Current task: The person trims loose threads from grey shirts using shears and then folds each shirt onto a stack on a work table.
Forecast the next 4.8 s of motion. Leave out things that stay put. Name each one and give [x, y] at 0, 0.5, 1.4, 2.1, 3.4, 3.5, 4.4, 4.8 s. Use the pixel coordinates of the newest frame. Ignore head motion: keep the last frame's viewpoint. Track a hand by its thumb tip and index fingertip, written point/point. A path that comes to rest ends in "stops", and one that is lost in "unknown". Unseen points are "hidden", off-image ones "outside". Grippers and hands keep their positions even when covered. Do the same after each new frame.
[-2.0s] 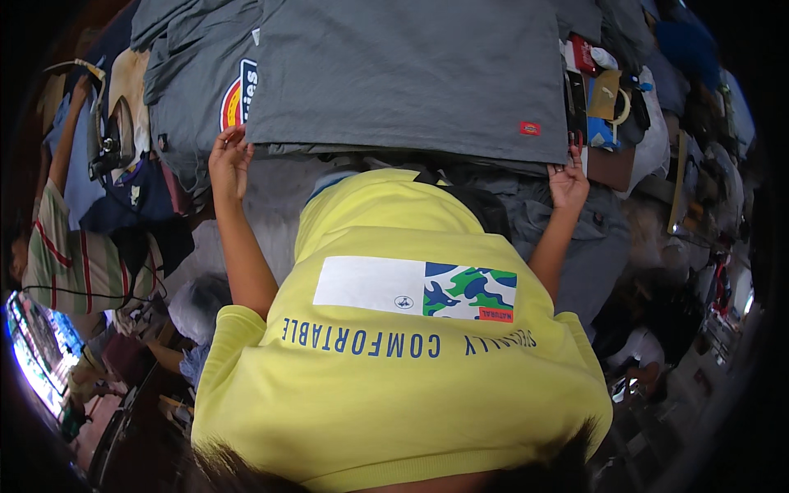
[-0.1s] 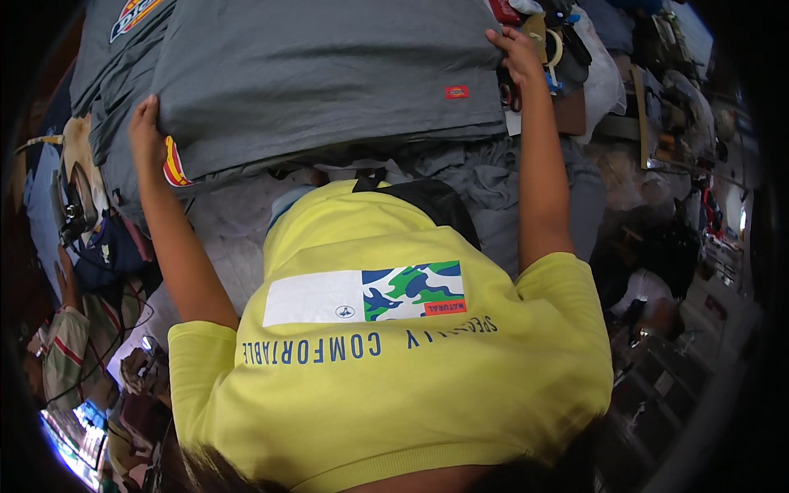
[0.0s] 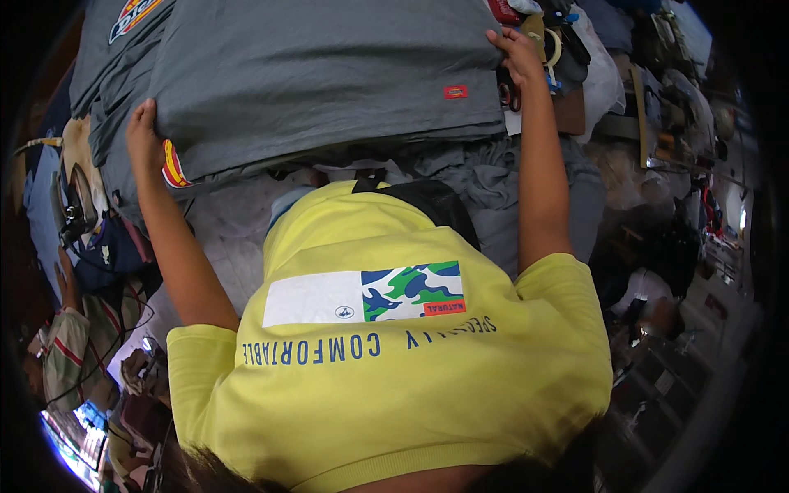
grey Dickies logo T-shirt: [330, 74] [336, 83] [315, 73] [341, 100] [329, 87] [329, 87] [333, 90] [335, 88]
left hand: [149, 100]/[154, 98] [200, 210]/[196, 200] [202, 112]/[195, 100] [251, 106]/[240, 99] [196, 83]/[199, 81] [196, 103]/[198, 98] [209, 152]/[196, 146] [279, 82]/[260, 53]
right hand: [488, 33]/[489, 31] [489, 152]/[494, 145] [440, 82]/[442, 63] [457, 39]/[451, 40] [465, 35]/[465, 43] [465, 54]/[466, 59] [493, 126]/[499, 121] [382, 67]/[388, 35]

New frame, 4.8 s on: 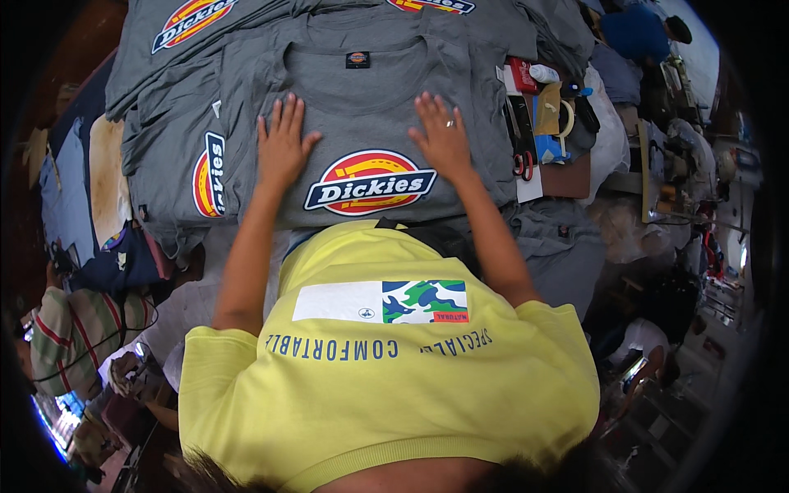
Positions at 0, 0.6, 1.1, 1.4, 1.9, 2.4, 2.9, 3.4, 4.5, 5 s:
grey Dickies logo T-shirt: [366, 145] [367, 147] [364, 137] [367, 135] [365, 134] [365, 133] [366, 130] [365, 133] [370, 123] [345, 162]
left hand: [317, 134]/[301, 102] [290, 48]/[279, 38] [288, 31]/[271, 32] [284, 36]/[271, 35] [276, 33]/[258, 38] [242, 74]/[243, 82] [249, 61]/[260, 72] [223, 45]/[259, 52] [376, 195]/[390, 129] unknown
right hand: [412, 133]/[421, 102] [425, 45]/[432, 32] [420, 31]/[428, 28] [423, 33]/[435, 30] [430, 23]/[440, 25] [470, 55]/[468, 60] [468, 36]/[444, 43] [469, 20]/[440, 30] [391, 189]/[346, 141] [569, 29]/[550, 35]

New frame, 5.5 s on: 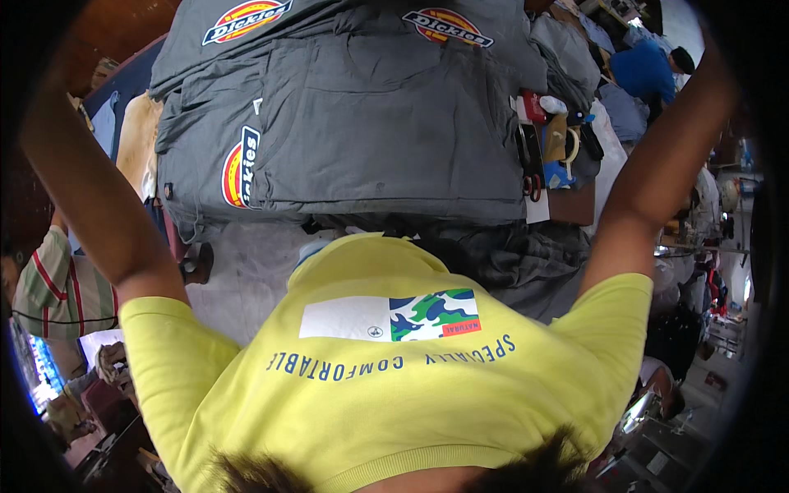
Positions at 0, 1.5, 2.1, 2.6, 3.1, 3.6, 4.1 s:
grey Dickies logo T-shirt: hidden [381, 154] [375, 151] [386, 191] [393, 125] [385, 132] [390, 135]
left hand: [114, 26]/[119, 9] [274, 245]/[271, 238] [278, 247]/[273, 240] [171, 334]/[160, 324] [229, 28]/[250, 24] [283, 149]/[282, 141] [259, 175]/[275, 153]

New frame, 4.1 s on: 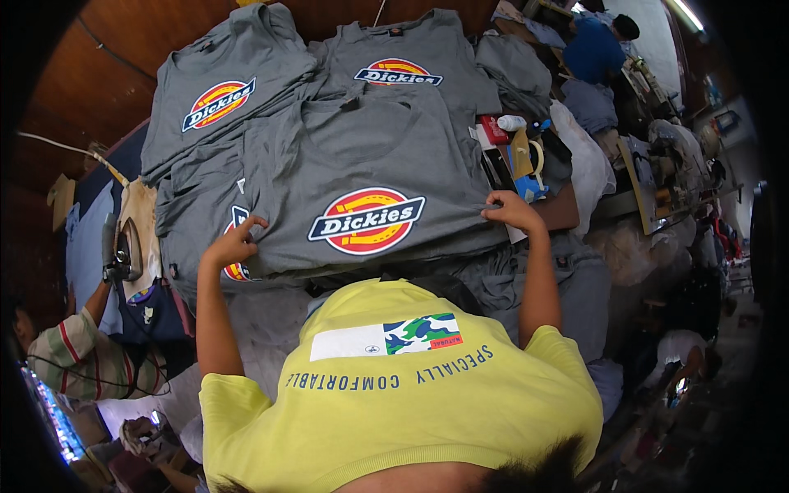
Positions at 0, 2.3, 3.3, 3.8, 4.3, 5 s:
grey Dickies logo T-shirt: [366, 191] [398, 68] [398, 68] hidden hidden hidden
grey inside-out T-shirt: hidden [379, 187] [366, 185] [298, 143] [346, 183] [356, 190]
left hand: [253, 250]/[264, 228] outside [258, 243]/[247, 238] [37, 236]/[46, 232] unknown
right hand: [482, 217]/[488, 211] [571, 5]/[571, 1] [493, 199]/[497, 192] [657, 100]/[645, 76] [510, 25]/[513, 17] [477, 235]/[480, 211]

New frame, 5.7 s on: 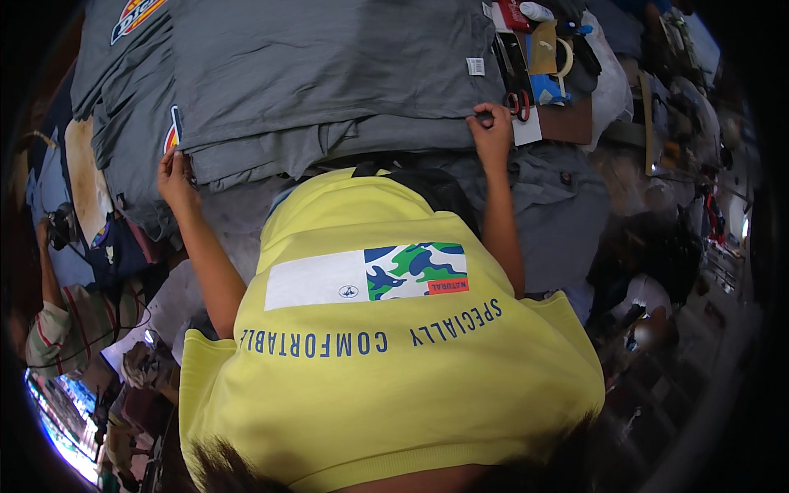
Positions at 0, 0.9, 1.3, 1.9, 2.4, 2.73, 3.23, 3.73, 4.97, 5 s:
grey inside-out T-shirt: [333, 64] [308, 43] [306, 51] [309, 44] [311, 45] [310, 50] stops
black and red handled shears: [514, 91] [514, 91] [511, 78] [455, 106] [417, 124] [409, 129] [409, 133] [411, 131] [396, 117] [394, 116]
left hand: [178, 153]/[175, 147] [138, 70]/[132, 66] [302, 108]/[305, 115] [362, 122]/[353, 118] [365, 110]/[356, 98] [365, 117]/[359, 104] [370, 120]/[364, 109] [371, 122]/[365, 109] [350, 108]/[343, 97] [350, 109]/[343, 98]
right hand: [470, 120]/[478, 108] [471, 82]/[474, 74] [512, 95]/[521, 81] [443, 114]/[451, 81] [420, 161]/[426, 118] [411, 168]/[416, 119] [413, 174]/[417, 127] [418, 166]/[420, 128] [402, 154]/[408, 111] [401, 153]/[406, 110]

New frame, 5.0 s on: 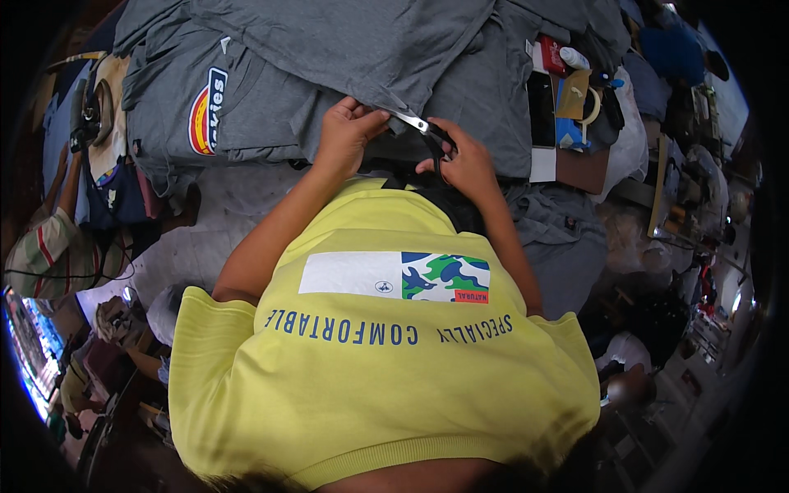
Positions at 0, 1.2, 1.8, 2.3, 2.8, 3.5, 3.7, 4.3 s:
grey inside-out T-shirt: [355, 47] [353, 38] [359, 38] [352, 9] [355, 34] [193, 106] stops
black and red handled shears: [425, 127] [412, 113] [442, 120] [424, 93] [544, 149] [553, 127] [556, 134] [551, 137]
left hand: [384, 111]/[380, 99] [379, 106]/[375, 92] [351, 90]/[351, 91] [371, 73]/[371, 76] [204, 70]/[213, 59] [272, 482]/outside [293, 492]/outside outside
right hand: [421, 165]/[436, 126] [406, 154]/[424, 109] [422, 143]/[444, 114] [427, 120]/[436, 89] [528, 155]/[545, 131] [538, 139]/[556, 123] [546, 144]/[563, 131] [546, 149]/[565, 141]

